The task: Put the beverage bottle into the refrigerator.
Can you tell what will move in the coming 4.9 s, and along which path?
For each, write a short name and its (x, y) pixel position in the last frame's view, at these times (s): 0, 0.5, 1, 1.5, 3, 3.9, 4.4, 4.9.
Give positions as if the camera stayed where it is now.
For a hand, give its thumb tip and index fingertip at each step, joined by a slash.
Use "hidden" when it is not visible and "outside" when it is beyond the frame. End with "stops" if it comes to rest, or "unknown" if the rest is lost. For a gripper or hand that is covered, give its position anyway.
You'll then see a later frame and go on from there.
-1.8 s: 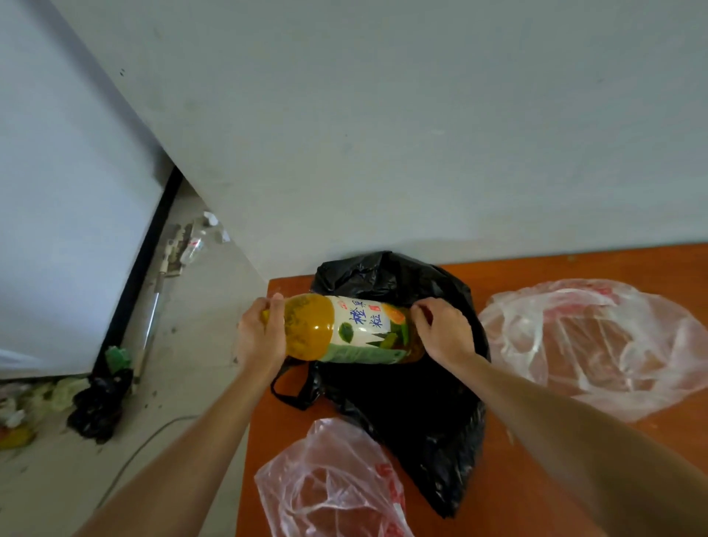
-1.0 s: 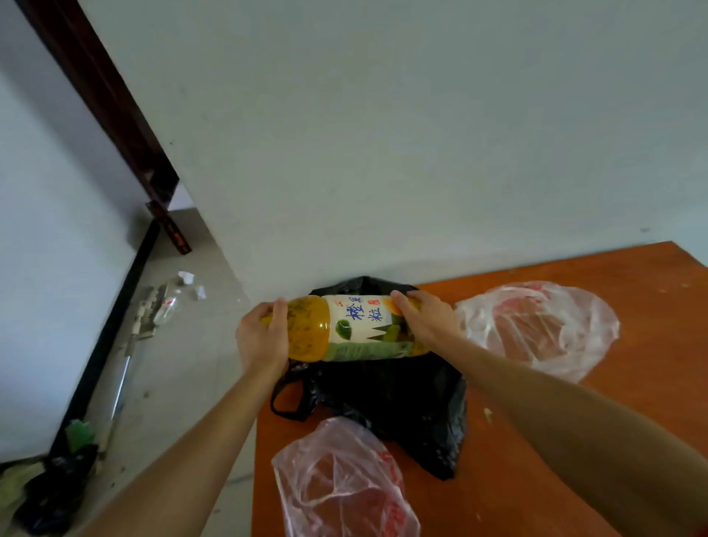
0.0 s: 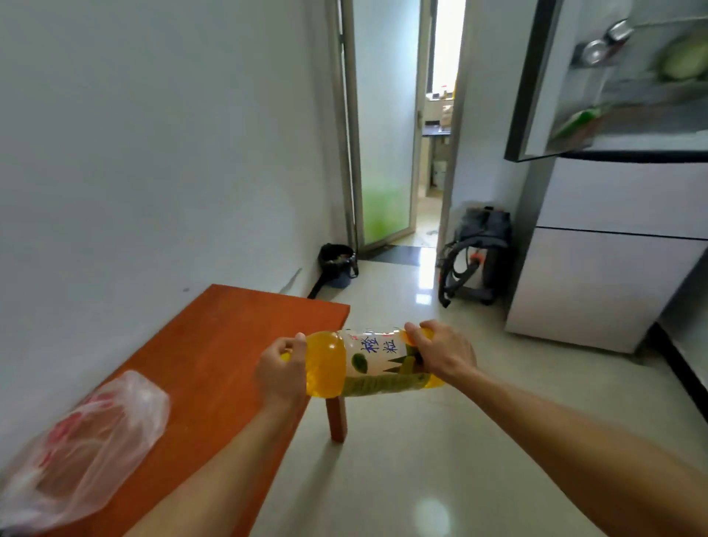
orange juice bottle: (363, 362) (557, 291) (695, 228) (692, 146) (620, 72) (615, 63) stops
left hand: (299, 333)/(306, 348) (516, 245)/(514, 251) (658, 184)/(653, 197) (661, 117)/(662, 125) (639, 63)/(619, 63) (619, 64)/(604, 64) (632, 82)/(628, 78) (632, 143)/(623, 142)
right hand: (407, 321)/(417, 325) (617, 275)/(621, 291) outside outside (632, 56)/(629, 58) (624, 63)/(616, 72) (660, 73)/(657, 76) (646, 130)/(637, 132)

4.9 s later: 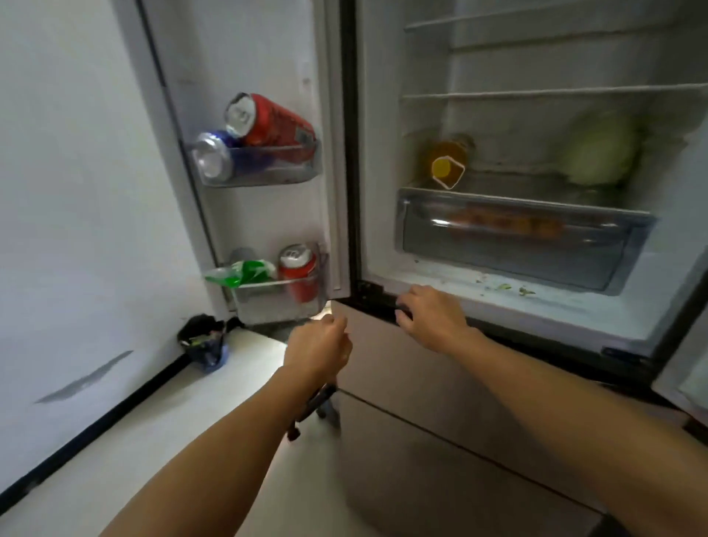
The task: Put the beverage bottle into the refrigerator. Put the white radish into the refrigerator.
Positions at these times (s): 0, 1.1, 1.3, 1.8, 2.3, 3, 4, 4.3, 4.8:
right hand: (396, 305)/(396, 299) outside outside unknown

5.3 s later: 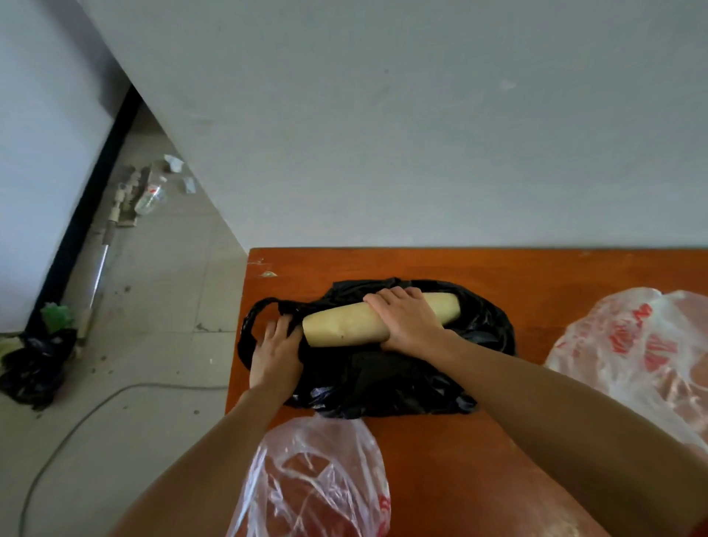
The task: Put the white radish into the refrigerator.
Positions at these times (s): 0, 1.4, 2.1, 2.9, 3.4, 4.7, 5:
white radish: (382, 320) outside hidden hidden hidden hidden hidden
black plastic bag: (382, 360) outside hidden hidden hidden hidden hidden
left hand: (289, 355)/(299, 318) outside unknown

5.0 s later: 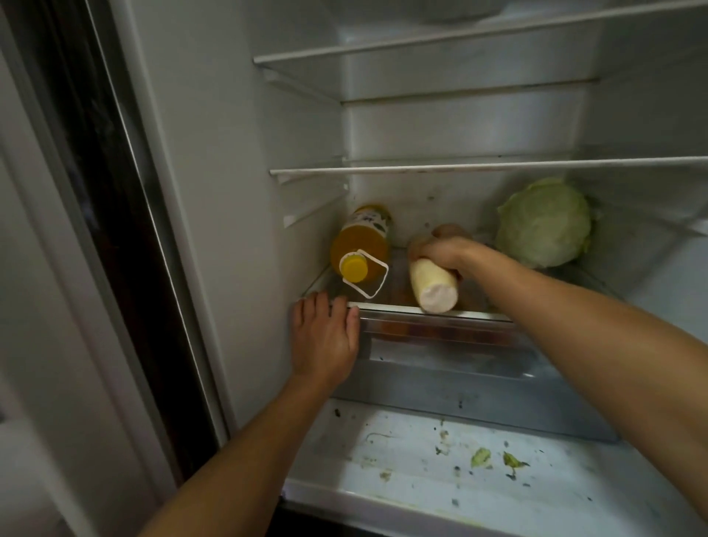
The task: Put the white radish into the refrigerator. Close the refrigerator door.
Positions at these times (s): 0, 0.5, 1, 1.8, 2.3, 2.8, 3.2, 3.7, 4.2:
left refrigerator door: (50, 354) (50, 354) (50, 354) (50, 354) (50, 354) outside outside outside (222, 205)
left hand: (350, 307)/(341, 311) (347, 308)/(338, 310) (353, 384)/(344, 359) outside unknown
right hand: (407, 254)/(427, 244) (412, 242)/(430, 236) (461, 299)/(474, 300) outside unknown

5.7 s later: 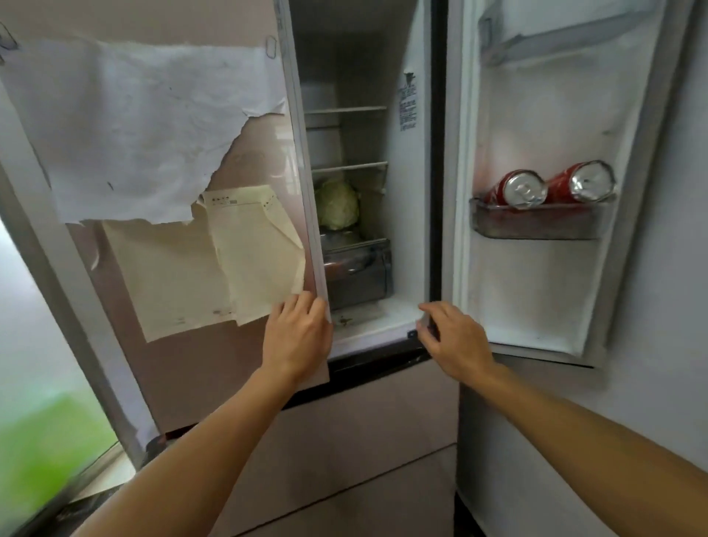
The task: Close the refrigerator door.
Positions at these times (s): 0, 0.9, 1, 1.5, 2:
right refrigerator door: (559, 172) (613, 151) (633, 151) (645, 169) (443, 171)
left hand: (323, 318)/(320, 310) (489, 322)/(480, 311) (483, 321)/(473, 308) (448, 295)/(435, 281) (383, 266)/(346, 231)
right hand: (419, 322)/(420, 304) (623, 240)/(635, 237) (629, 249)/(639, 241) (562, 314)/(598, 254) (402, 320)/(403, 278)

